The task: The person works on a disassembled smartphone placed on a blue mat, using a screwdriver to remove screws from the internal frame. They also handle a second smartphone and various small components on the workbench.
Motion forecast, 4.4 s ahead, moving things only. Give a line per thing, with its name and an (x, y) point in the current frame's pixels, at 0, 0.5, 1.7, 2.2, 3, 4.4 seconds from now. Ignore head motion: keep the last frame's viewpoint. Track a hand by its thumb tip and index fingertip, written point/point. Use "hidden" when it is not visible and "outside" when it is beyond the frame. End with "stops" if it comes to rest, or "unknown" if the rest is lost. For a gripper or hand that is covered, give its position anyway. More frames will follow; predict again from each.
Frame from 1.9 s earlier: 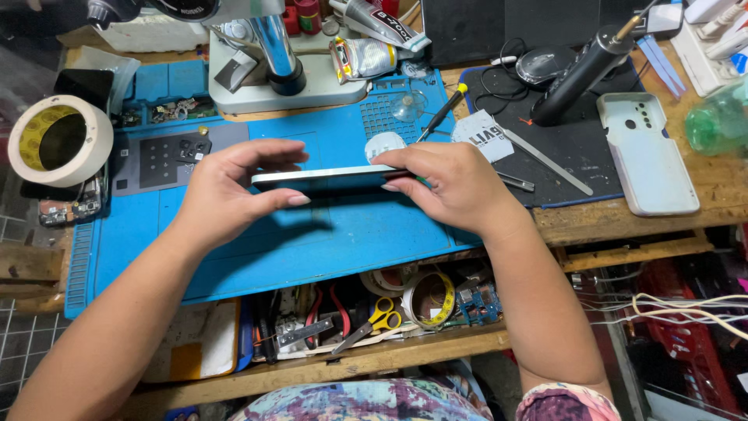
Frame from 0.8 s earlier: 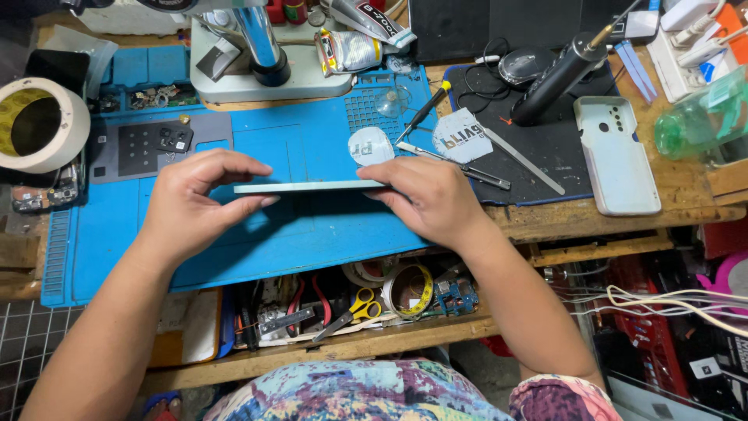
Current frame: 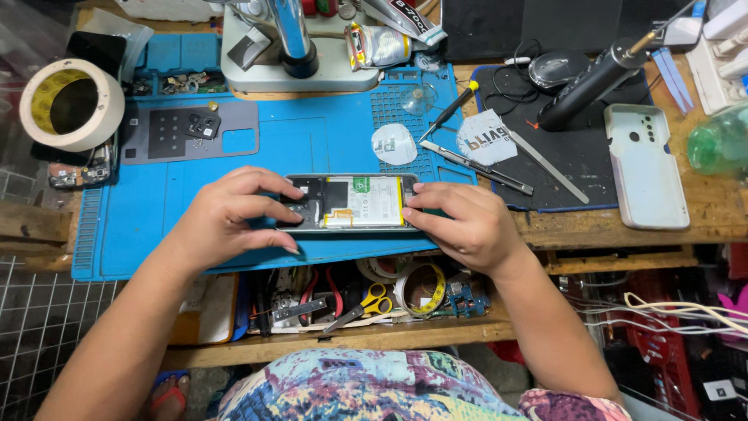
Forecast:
opened smartphone with exposed battery: (348, 202) (343, 209) (358, 216) stops
black charging cable with green plug: hidden hidden (450, 203) (450, 203) (482, 209) hidden
left hand: (291, 250)/(293, 217) (298, 259)/(282, 156) (304, 243)/(288, 144) (307, 257)/(295, 155) (277, 257)/(252, 181) (64, 243)/(80, 238)
right hand: (418, 223)/(407, 209) (416, 229)/(408, 219) (427, 222)/(438, 154) (433, 231)/(432, 181) (483, 197)/(486, 180) (395, 263)/(392, 196)

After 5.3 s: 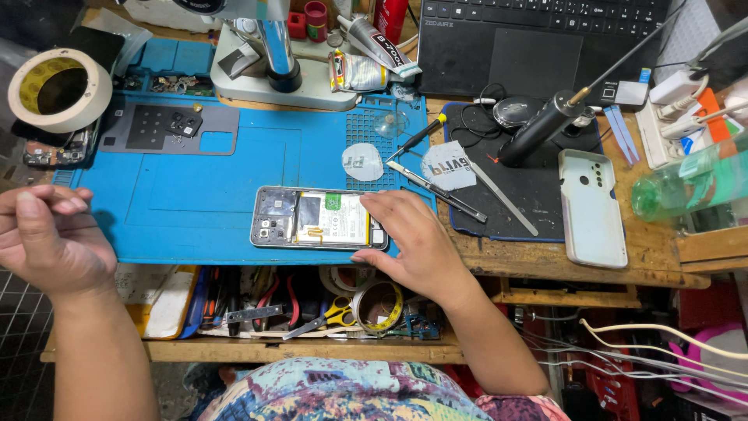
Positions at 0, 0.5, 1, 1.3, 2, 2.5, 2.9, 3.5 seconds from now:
left hand: (34, 210)/(57, 211) (38, 213)/(58, 213) (14, 213)/(45, 222) (2, 215)/(32, 222) outside/(33, 225) (1, 216)/(32, 223) outside/(30, 225) outside/(28, 224)

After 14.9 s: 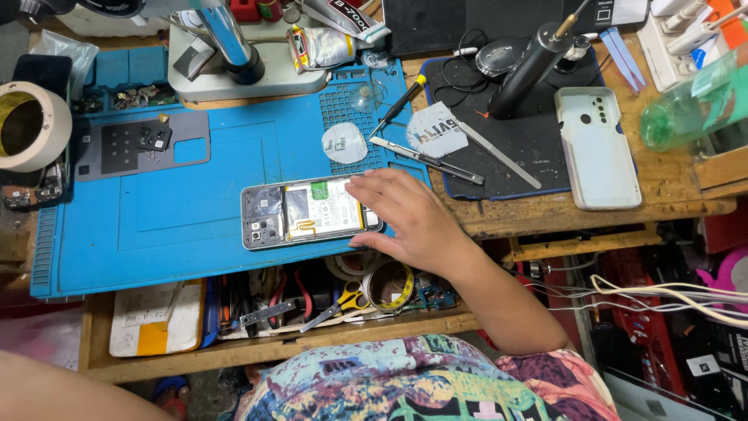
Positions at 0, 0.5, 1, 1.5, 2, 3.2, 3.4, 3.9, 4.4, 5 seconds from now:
opened smartphone with exposed battery: (312, 210) (312, 210) (312, 210) (344, 202) (348, 208) stops
blue smartphone with black screen: hidden hidden (51, 300) (156, 128) (323, 131) (443, 141) (457, 146) (446, 147) (441, 155) (432, 170)
left hand: outside (47, 242)/outside (94, 255)/(23, 243) (214, 211)/(189, 175) (290, 178)/(303, 131) (464, 214)/(452, 123) (477, 211)/(459, 112) (464, 206)/(439, 105) (417, 184)/(418, 111) (420, 171)/(438, 170)
right hand: (353, 246)/(349, 188) (354, 246)/(350, 189) (358, 242)/(346, 171) (388, 229)/(373, 155) (420, 207)/(428, 106) (492, 195)/(478, 158) (502, 219)/(477, 172) (486, 209)/(491, 179) (497, 210)/(530, 157) (483, 208)/(507, 181)

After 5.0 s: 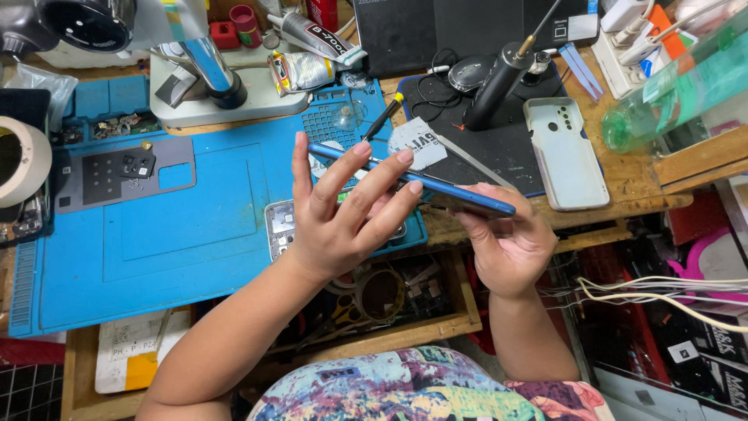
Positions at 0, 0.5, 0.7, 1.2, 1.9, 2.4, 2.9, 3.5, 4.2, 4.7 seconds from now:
blue smartphone with black screen: (411, 184) (416, 179) (419, 176) (416, 184) (291, 201) (226, 225) (177, 226) (126, 217) (97, 204) (38, 212)
left hand: (401, 185)/(416, 184) (407, 185)/(418, 170) (396, 188)/(416, 159) (394, 189)/(431, 169) (287, 229)/(268, 167) (249, 236)/(186, 192) (202, 232)/(137, 197) (155, 239)/(71, 209) (137, 237)/(39, 201) (92, 253)/(27, 259)
right hand: (462, 217)/(482, 190) (466, 215)/(487, 187) (472, 215)/(489, 184) (468, 219)/(483, 193) (517, 196)/(528, 172) (507, 182)/(517, 165) (508, 176)/(517, 160) (497, 167)/(502, 160) stops

